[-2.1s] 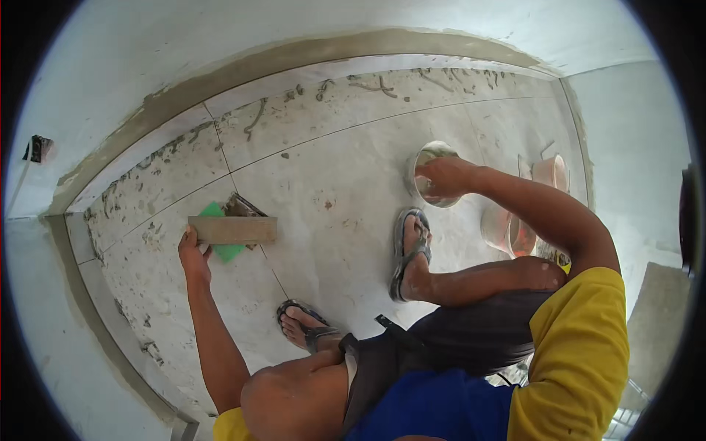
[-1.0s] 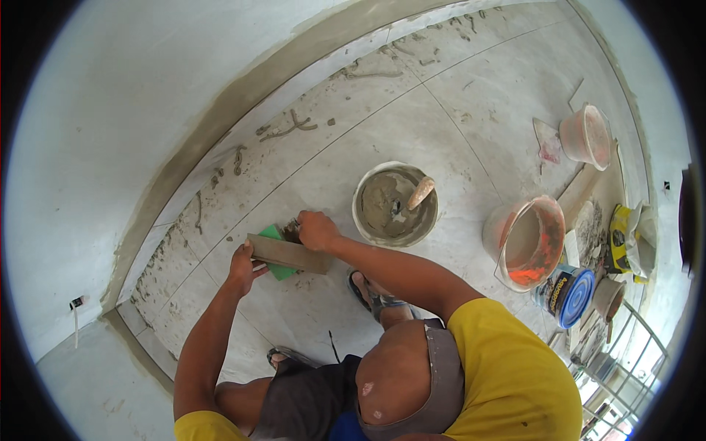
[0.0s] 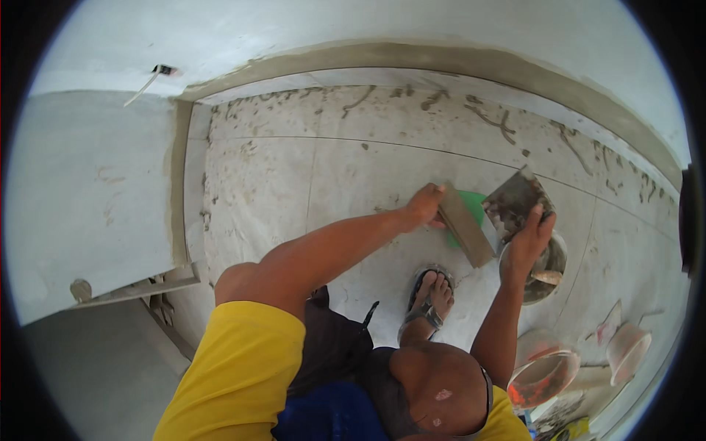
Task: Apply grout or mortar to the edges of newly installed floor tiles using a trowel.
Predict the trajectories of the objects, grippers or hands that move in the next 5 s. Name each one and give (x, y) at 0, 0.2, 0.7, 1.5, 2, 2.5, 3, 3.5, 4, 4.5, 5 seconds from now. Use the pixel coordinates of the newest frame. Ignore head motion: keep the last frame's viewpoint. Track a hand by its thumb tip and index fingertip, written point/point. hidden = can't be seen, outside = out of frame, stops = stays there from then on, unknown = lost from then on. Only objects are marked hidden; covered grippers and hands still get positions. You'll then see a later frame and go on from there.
green-handled rectangular float: (466, 225) (489, 258) (401, 281) hidden hidden hidden hidden hidden hidden hidden hidden
flat metal scraper with black grip: (517, 204) (497, 200) (351, 195) (195, 235) (201, 207) (197, 190) (200, 202) (198, 205) (199, 209) (197, 207) (197, 216)
left hand: (444, 185)/(444, 195) (488, 224)/(481, 217) (368, 253)/(371, 234) (310, 300)/(311, 277) (260, 301)/(246, 315) (282, 315)/(261, 325) (282, 316)/(261, 325) unknown
right hand: (539, 204)/(534, 202) (522, 191)/(508, 181) (360, 165)/(352, 161) (193, 235)/(195, 226) (204, 201)/(201, 202) (204, 186)/(196, 188) (206, 196)/(199, 199) (204, 201)/(198, 203) (205, 204)/(198, 205) (203, 205)/(197, 206) (202, 211)/(197, 212)

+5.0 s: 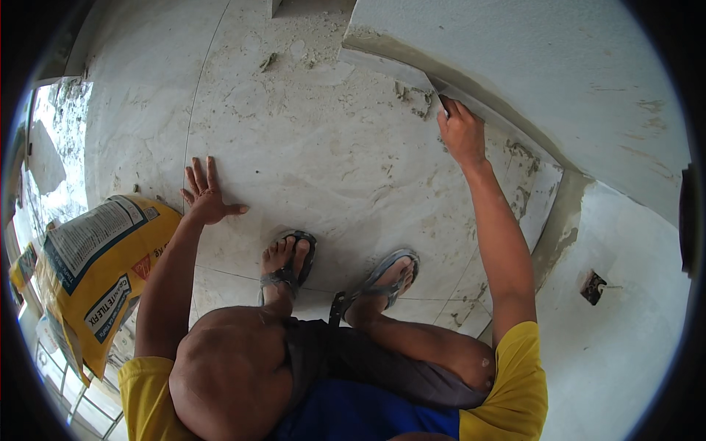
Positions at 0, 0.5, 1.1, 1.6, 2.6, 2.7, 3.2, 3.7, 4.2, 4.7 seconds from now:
flat metal scraper with black grip: (438, 94) (445, 99) (425, 89) (428, 91) (399, 77) (407, 80) (388, 72) (388, 74) (377, 67) (380, 68)
right hand: (442, 113)/(445, 99) (445, 118)/(449, 105) (433, 111)/(434, 95) (430, 108)/(433, 96) (406, 97)/(410, 88) (411, 99)/(417, 90) (398, 92)/(402, 85) (396, 92)/(400, 86) (388, 87)/(393, 80) (387, 87)/(392, 82)

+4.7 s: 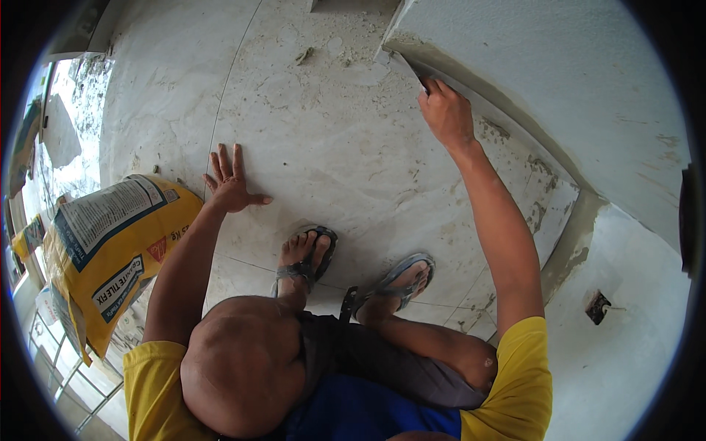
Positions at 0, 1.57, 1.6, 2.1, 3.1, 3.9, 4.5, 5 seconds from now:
flat metal scraper with black grip: (415, 73) (394, 68) (396, 69) (419, 77) (458, 103) (469, 108) (455, 96) (475, 111)
right hand: (420, 92)/(425, 87) (409, 89)/(412, 84) (410, 91)/(412, 84) (429, 96)/(431, 91) (460, 123)/(465, 111) (467, 128)/(475, 114) (458, 118)/(464, 104) (473, 129)/(479, 116)

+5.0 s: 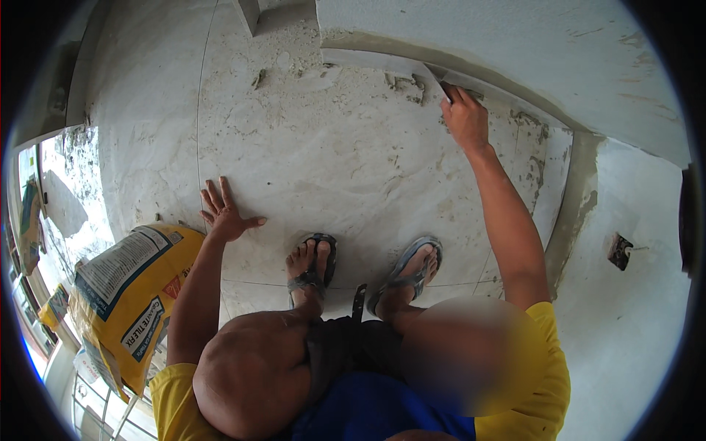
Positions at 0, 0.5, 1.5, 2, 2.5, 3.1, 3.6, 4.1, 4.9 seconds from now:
flat metal scraper with black grip: (439, 83) (430, 79) (443, 83) (465, 122) (407, 156) (438, 99) (443, 90) (480, 103) (510, 115)
right hand: (443, 101)/(445, 86) (433, 100)/(436, 83) (445, 101)/(447, 88) (462, 125)/(462, 115) (422, 155)/(420, 151) (444, 96)/(450, 91) (448, 90)/(457, 81) (484, 103)/(485, 96) (520, 112)/(517, 112)

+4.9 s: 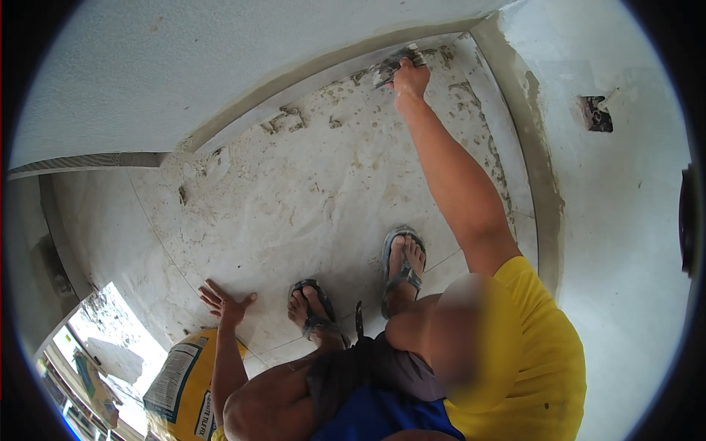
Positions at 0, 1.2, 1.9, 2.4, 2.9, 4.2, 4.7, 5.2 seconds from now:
flat metal scraper with black grip: (397, 67) (408, 66) (410, 65) (403, 65) (422, 58) (441, 54) stops
right hand: (402, 57)/(403, 58) (412, 55)/(414, 56) (415, 54)/(413, 56) (407, 56)/(406, 58) (425, 47)/(426, 49) (447, 43)/(447, 48) stops

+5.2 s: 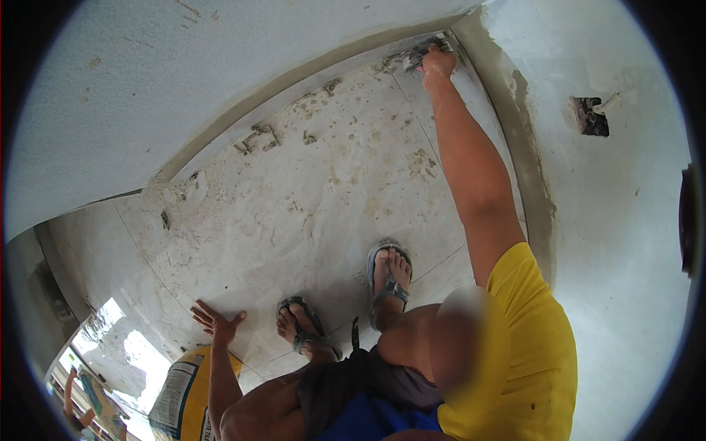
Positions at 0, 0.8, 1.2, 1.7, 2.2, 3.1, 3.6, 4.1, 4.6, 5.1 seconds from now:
flat metal scraper with black grip: (425, 53) (426, 52) (427, 54) (435, 51) (426, 53) (407, 65) (322, 218) (331, 249) (483, 104) (476, 89)
right hand: (428, 43)/(428, 48) (431, 44)/(431, 46) (433, 44)/(428, 49) (440, 42)/(434, 49) (431, 47)/(430, 52) (415, 54)/(413, 58) (319, 213)/(325, 207) (338, 250)/(358, 234) (480, 113)/(487, 109) (474, 97)/(481, 92)

